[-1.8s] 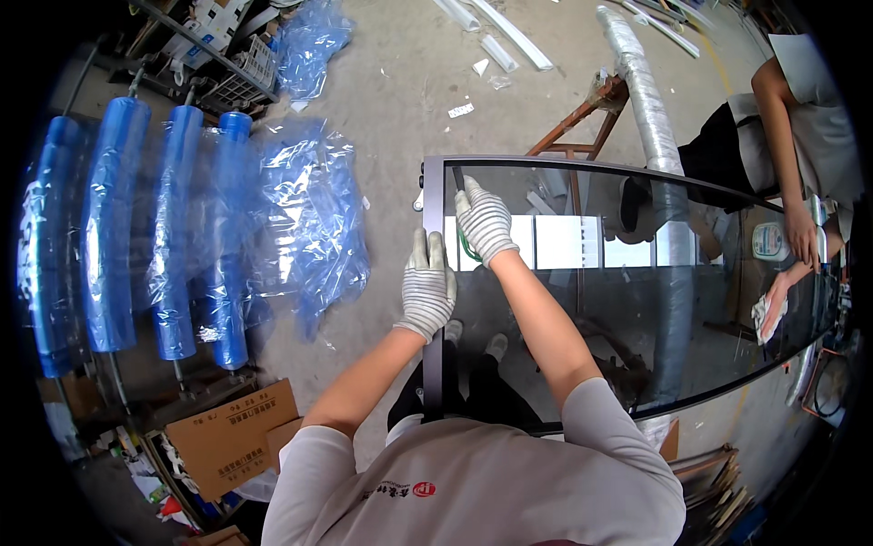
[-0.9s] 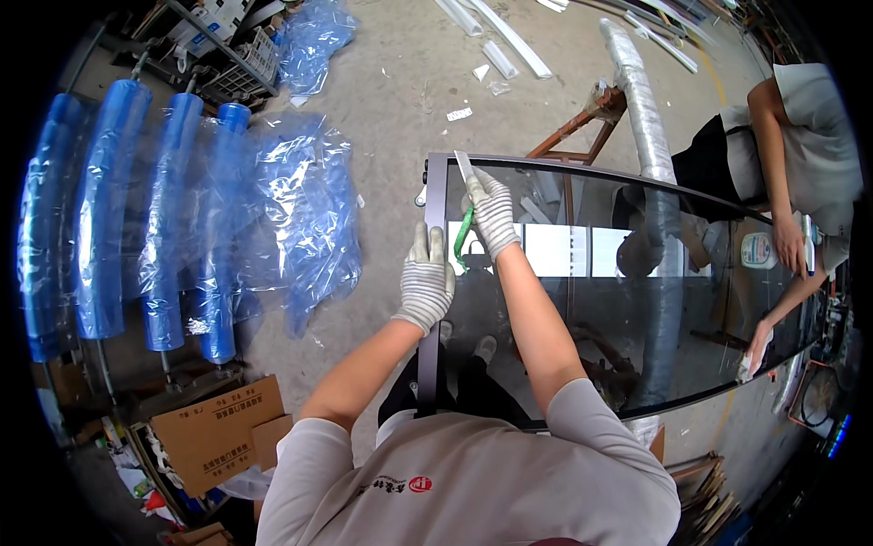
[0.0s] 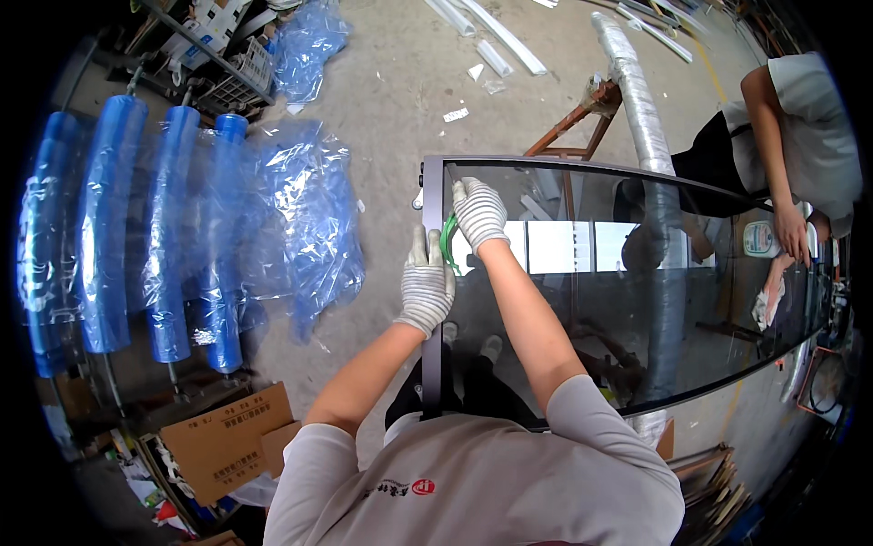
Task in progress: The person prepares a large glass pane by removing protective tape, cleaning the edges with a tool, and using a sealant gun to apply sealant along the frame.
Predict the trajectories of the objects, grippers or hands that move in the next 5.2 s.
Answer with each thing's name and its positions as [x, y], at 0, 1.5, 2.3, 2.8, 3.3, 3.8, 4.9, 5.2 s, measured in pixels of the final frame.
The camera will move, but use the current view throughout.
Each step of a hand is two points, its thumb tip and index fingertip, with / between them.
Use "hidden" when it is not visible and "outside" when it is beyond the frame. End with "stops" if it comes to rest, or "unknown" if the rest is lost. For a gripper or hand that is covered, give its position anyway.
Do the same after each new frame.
metal scraper blade with green strap: [460, 203] [552, 446] [629, 488] [681, 465] [706, 441] [736, 421] [799, 349] [798, 342]
left hand: [445, 267]/[432, 229] [478, 392]/[504, 368] [628, 372]/[657, 349] [699, 376]/[721, 354] [686, 370]/[705, 348] [724, 374]/[745, 352] [771, 364]/[775, 349] [793, 362]/[790, 358]
right hand: [459, 181]/[463, 183] [549, 446]/[539, 443] [629, 489]/[620, 487] [681, 465]/[673, 466] [706, 444]/[699, 446] [736, 423]/[730, 424] [799, 345]/[797, 347] [798, 346]/[794, 349]

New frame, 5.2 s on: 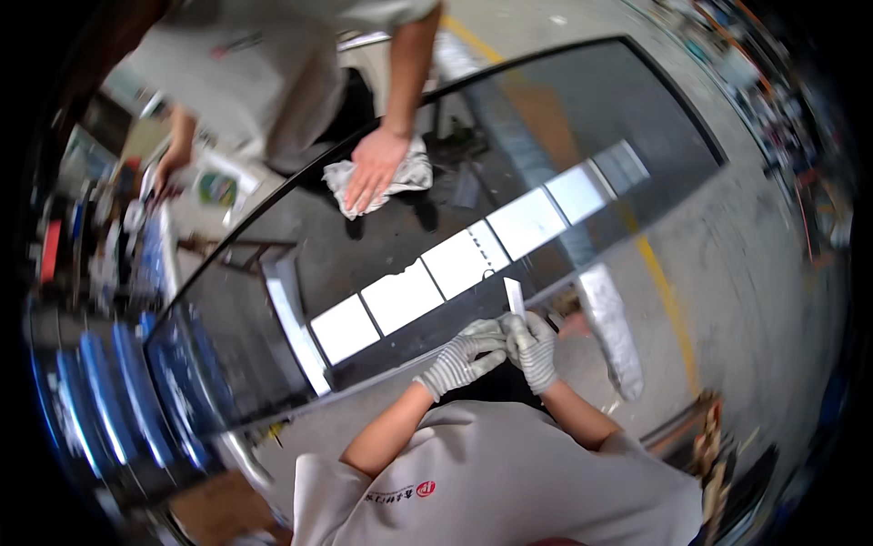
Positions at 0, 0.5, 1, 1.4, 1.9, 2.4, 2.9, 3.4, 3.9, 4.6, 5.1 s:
metal scraper blade with green strap: [517, 307] [388, 386] [306, 454] [277, 413] hidden hidden hidden hidden hidden hidden hidden
black air blow gun with blue hose: hidden hidden hidden hidden hidden hidden hidden hidden outside [198, 531] [196, 501]
left hand: [499, 360]/[506, 349] [391, 451]/[395, 447] [436, 524]/[444, 522] [412, 526]/[420, 523] [387, 535]/[398, 535] outside outside outside outside [211, 526]/[212, 519] [222, 503]/[225, 494]
right hand: [515, 317]/[508, 328] [392, 394]/[396, 397] [307, 457]/[311, 455] [265, 411]/[268, 411] [284, 392]/[284, 381] [253, 376]/[266, 365] [174, 405]/[178, 393] [205, 501]/[202, 497] [258, 525]/[264, 523] [241, 521]/[245, 509] [207, 490]/[206, 477]

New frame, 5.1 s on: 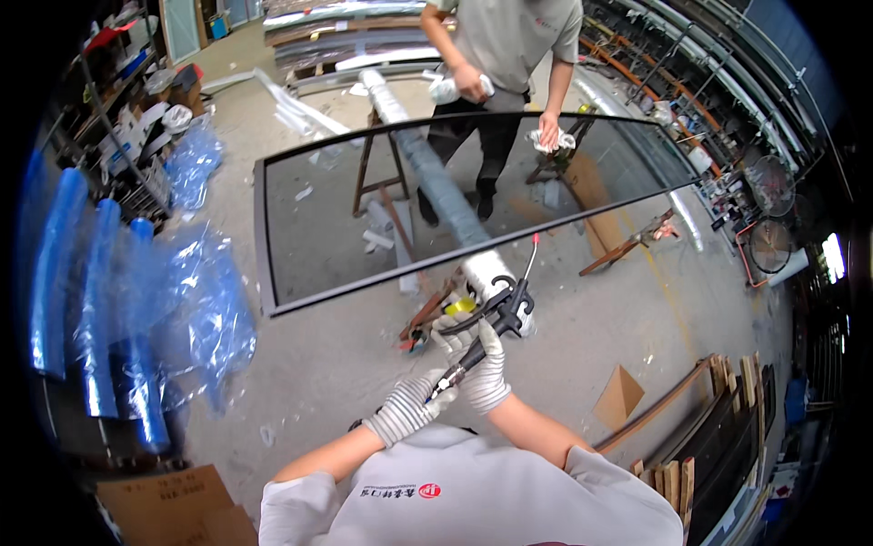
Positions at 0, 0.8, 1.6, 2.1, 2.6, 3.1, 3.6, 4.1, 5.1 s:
black air blow gun with blue hose: [491, 336] [597, 200] [471, 232] [543, 235] [595, 223] [639, 201] [562, 209] [497, 222] [607, 183]
left hand: [453, 398]/[449, 382] [483, 325]/[486, 339] [520, 365]/[491, 363] [546, 343]/[519, 331] [559, 327]/[531, 311] [577, 280]/[553, 276] [582, 279]/[558, 277] [556, 274]/[540, 278] [547, 258]/[530, 255]
right hand: [485, 326]/[459, 318] [597, 202]/[577, 201] [450, 223]/[457, 246] [538, 220]/[534, 244] [592, 218]/[581, 231] [631, 204]/[616, 211] [568, 219]/[551, 230] [510, 235]/[506, 235] [609, 193]/[594, 191]

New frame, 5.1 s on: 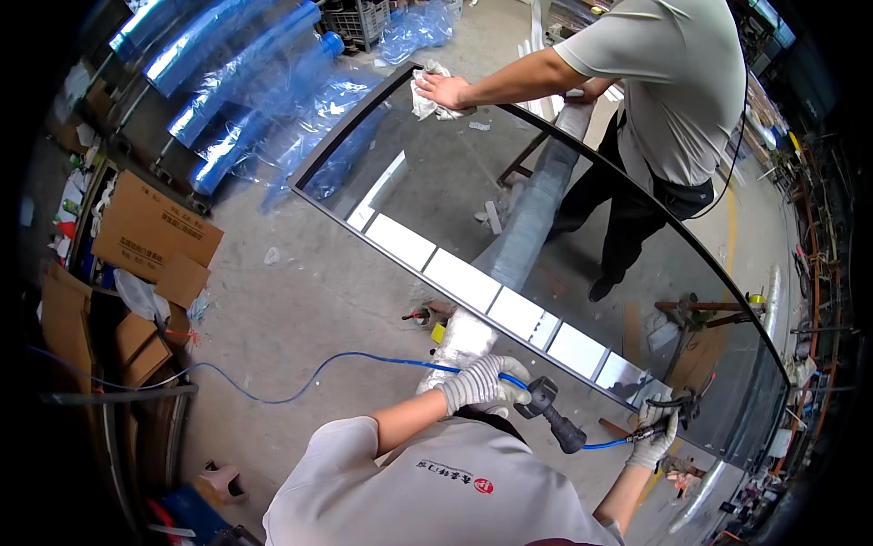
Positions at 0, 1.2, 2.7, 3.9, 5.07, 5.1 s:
black air blow gun with blue hose: [671, 416] [691, 484] [690, 314] [760, 471] [752, 410] [751, 409]
left hand: [525, 403]/[525, 381] [591, 453]/[586, 426] [626, 418]/[615, 402] [742, 455]/[742, 445] [657, 477]/[646, 465] [649, 479]/[635, 467]
right hand: [675, 417]/[669, 399] [686, 476]/[687, 464] [680, 331]/[688, 329] [748, 463]/[744, 461] [745, 389]/[740, 382] [744, 387]/[740, 381]

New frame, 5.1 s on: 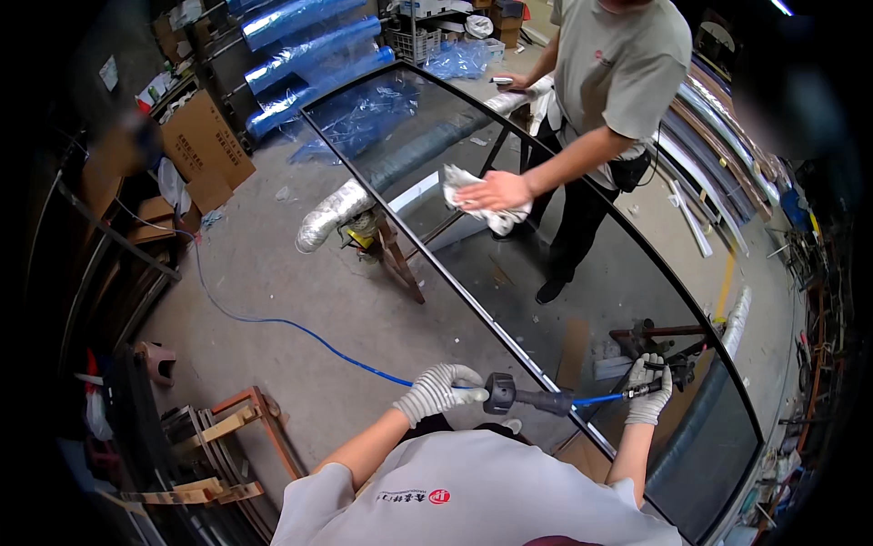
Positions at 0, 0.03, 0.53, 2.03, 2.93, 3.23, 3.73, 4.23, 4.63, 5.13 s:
black air blow gun with blue hose: [664, 375] [662, 371] [428, 280] [194, 171] [54, 169] hidden hidden hidden hidden hidden
left hand: [485, 401]/[478, 385] [473, 400]/[464, 382] [347, 345]/[336, 333] [182, 198]/[186, 201] [64, 180]/[65, 178] [84, 182]/[82, 183] [193, 158]/[197, 151] [230, 147]/[236, 144] [292, 121]/[303, 112] [292, 138]/[303, 141]
right hand: [665, 366]/[657, 356] [663, 362]/[657, 353] [435, 257]/[423, 275] [194, 171]/[199, 173] [192, 193]/[193, 197] [192, 203]/[201, 209] [218, 234]/[217, 248] [259, 271]/[259, 296] [275, 211]/[294, 220] [353, 267]/[358, 281]

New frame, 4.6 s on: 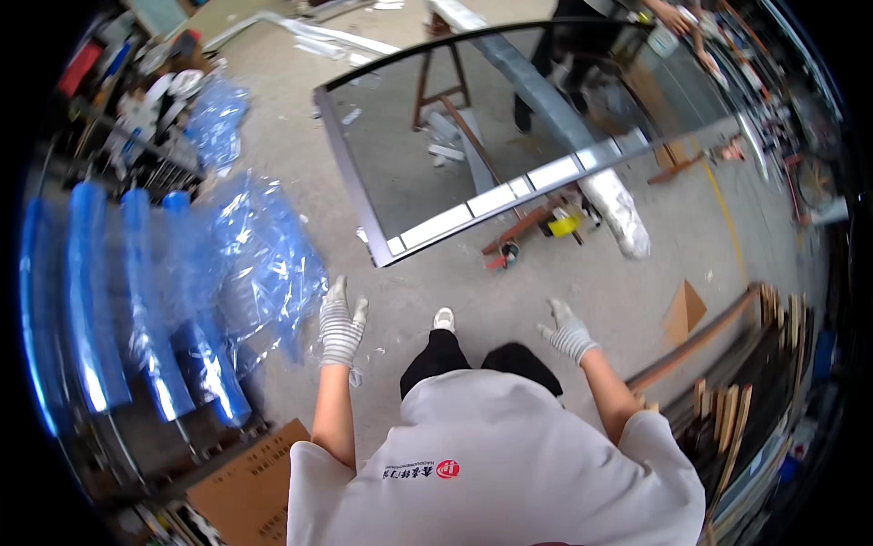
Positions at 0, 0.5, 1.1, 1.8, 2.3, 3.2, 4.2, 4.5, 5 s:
metal scraper blade with green strap: hidden hidden [577, 281] [442, 201] [398, 179] [338, 123] [366, 136] [482, 194] [564, 257]
left hand: [364, 303]/[346, 281] [487, 269]/[482, 254] [502, 242]/[496, 231] [421, 208]/[422, 216] [388, 174]/[388, 186] [369, 202]/[332, 192] [363, 189]/[333, 170] [392, 161]/[370, 133] [475, 250]/[489, 213]
right hand: [539, 325]/[552, 297] [590, 237]/[591, 240] [589, 262]/[582, 275] [488, 184]/[489, 187] [408, 184]/[401, 169] [335, 118]/[337, 115] [378, 129]/[369, 146] [494, 201]/[484, 219] [561, 255]/[553, 262]

